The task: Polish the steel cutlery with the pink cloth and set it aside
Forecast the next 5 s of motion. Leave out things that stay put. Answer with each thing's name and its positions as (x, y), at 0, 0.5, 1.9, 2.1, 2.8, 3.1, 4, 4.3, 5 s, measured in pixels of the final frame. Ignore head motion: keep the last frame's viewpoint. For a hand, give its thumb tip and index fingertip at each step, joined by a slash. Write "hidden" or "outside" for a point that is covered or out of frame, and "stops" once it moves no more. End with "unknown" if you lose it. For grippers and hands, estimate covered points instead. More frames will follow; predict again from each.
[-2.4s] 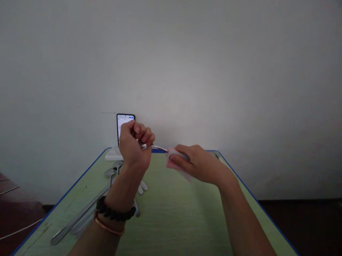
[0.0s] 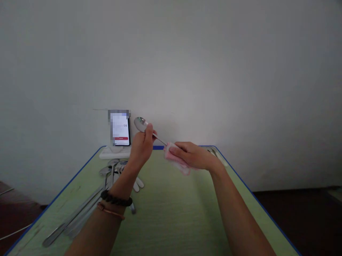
steel spoon: (157, 138) (157, 129) (171, 141) (171, 165) (173, 139) (175, 135) (171, 142) (171, 144) (172, 145)
pink cloth: (175, 156) (173, 149) (182, 134) (181, 161) (185, 125) (184, 127) (181, 134) (182, 135) (189, 136)
left hand: (153, 123)/(157, 138) (163, 126)/(167, 134) (174, 147)/(161, 163) (172, 167)/(156, 182) (176, 142)/(167, 160) (180, 134)/(172, 152) (172, 148)/(167, 160) (174, 148)/(168, 162) (170, 150)/(163, 166)
right hand: (170, 147)/(176, 158) (171, 142)/(173, 150) (180, 130)/(179, 132) (180, 162)/(179, 162) (186, 122)/(182, 128) (186, 115)/(181, 126) (182, 126)/(180, 133) (182, 125)/(179, 129) (186, 130)/(183, 139)

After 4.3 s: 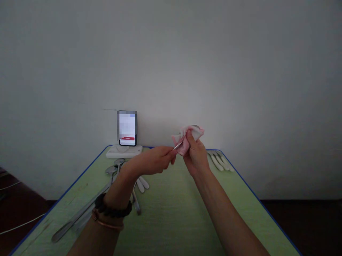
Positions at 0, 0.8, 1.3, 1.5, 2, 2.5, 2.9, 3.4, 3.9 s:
steel spoon: (177, 146) (178, 148) (180, 166) (180, 166) (181, 147) (179, 149) (176, 149) (176, 165) (175, 166)
pink cloth: (187, 139) (194, 139) (195, 166) (195, 166) (196, 137) (187, 143) (186, 144) (183, 156) (181, 155)
left hand: (179, 151)/(173, 164) (176, 153)/(168, 167) (176, 165)/(166, 179) (176, 165)/(165, 177) (177, 149)/(168, 161) (178, 151)/(174, 163) (175, 151)/(167, 165) (173, 174)/(169, 181) (174, 174)/(170, 182)
right hand: (188, 129)/(185, 132) (191, 134)/(189, 142) (193, 170)/(190, 173) (193, 170)/(192, 173) (196, 129)/(193, 132) (187, 136)/(187, 135) (183, 137)/(184, 134) (181, 150)/(182, 149) (181, 149)/(180, 149)

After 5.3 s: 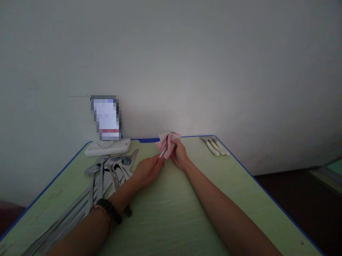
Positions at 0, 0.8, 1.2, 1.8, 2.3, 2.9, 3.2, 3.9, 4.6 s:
left hand: (163, 158)/(162, 165) (163, 157)/(165, 164) (161, 154)/(163, 161) (162, 155)/(163, 163) (162, 156)/(163, 164) (162, 156)/(163, 164) (162, 156)/(163, 165) (162, 156)/(163, 164) (162, 152)/(162, 158)

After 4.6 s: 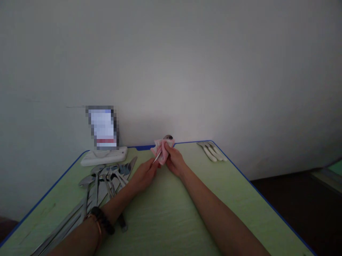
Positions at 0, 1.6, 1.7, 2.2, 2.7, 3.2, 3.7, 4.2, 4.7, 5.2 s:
steel spoon: (158, 155) hidden (158, 154) (158, 154) (158, 156) (158, 156) (162, 159) (161, 159) (162, 160) (166, 163)
pink cloth: (162, 150) (163, 150) (163, 149) (163, 151) (160, 152) (162, 151) (166, 151) (164, 152) (165, 152) (172, 150)
right hand: (166, 143)/(163, 145) (174, 140)/(164, 141) (172, 141)/(164, 141) (170, 142)/(162, 143) (161, 149)/(160, 149) (163, 147)/(163, 145) (165, 149)/(165, 146) (164, 147)/(163, 146) (162, 146)/(161, 147) (172, 140)/(169, 142)

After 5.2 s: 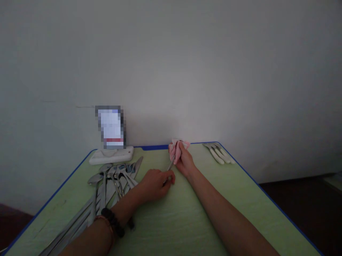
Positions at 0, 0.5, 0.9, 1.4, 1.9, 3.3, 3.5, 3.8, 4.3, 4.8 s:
steel spoon: (172, 164) (170, 161) (169, 162) (169, 162) (169, 162) (171, 162) (172, 159) (171, 154) (171, 158) (171, 159)
pink cloth: (177, 150) (173, 152) (172, 153) (171, 153) (171, 152) (175, 151) (177, 149) (176, 149) (176, 148) (173, 151)
left hand: (168, 181)/(172, 182) (170, 176)/(173, 179) (170, 178)/(173, 179) (170, 178)/(173, 179) (170, 178)/(173, 179) (170, 178)/(174, 178) (173, 171)/(175, 171) (167, 164)/(169, 158) (164, 160)/(173, 159) (172, 168)/(173, 166)
right hand: (178, 141)/(175, 143) (173, 143)/(170, 144) (172, 148)/(169, 145) (171, 150)/(169, 146) (170, 150)/(167, 146) (175, 143)/(173, 142) (180, 142)/(176, 141) (179, 141)/(177, 141) (178, 140)/(174, 140) (173, 142)/(171, 143)

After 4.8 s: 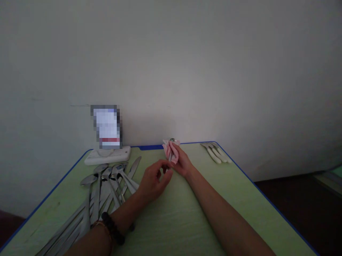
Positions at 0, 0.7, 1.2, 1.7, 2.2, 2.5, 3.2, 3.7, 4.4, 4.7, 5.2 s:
pink cloth: (171, 151) (170, 151) (172, 150) (172, 148) (173, 151) (177, 149) (175, 152) (174, 151) (176, 150) (178, 150) (173, 153)
left hand: (170, 168)/(171, 167) (153, 154)/(163, 159) (171, 166)/(175, 171) (168, 166)/(173, 172) (169, 167)/(173, 171) (170, 167)/(174, 171) (171, 167)/(173, 176) (171, 166)/(170, 176) (171, 168)/(174, 173) stops
right hand: (171, 142)/(169, 143) (169, 145)/(168, 146) (174, 141)/(172, 143) (171, 149)/(173, 144) (173, 143)/(173, 144) (181, 140)/(177, 143) (174, 141)/(172, 145) (173, 147)/(173, 144) (177, 140)/(175, 143) (179, 139)/(177, 143) (171, 143)/(169, 146)

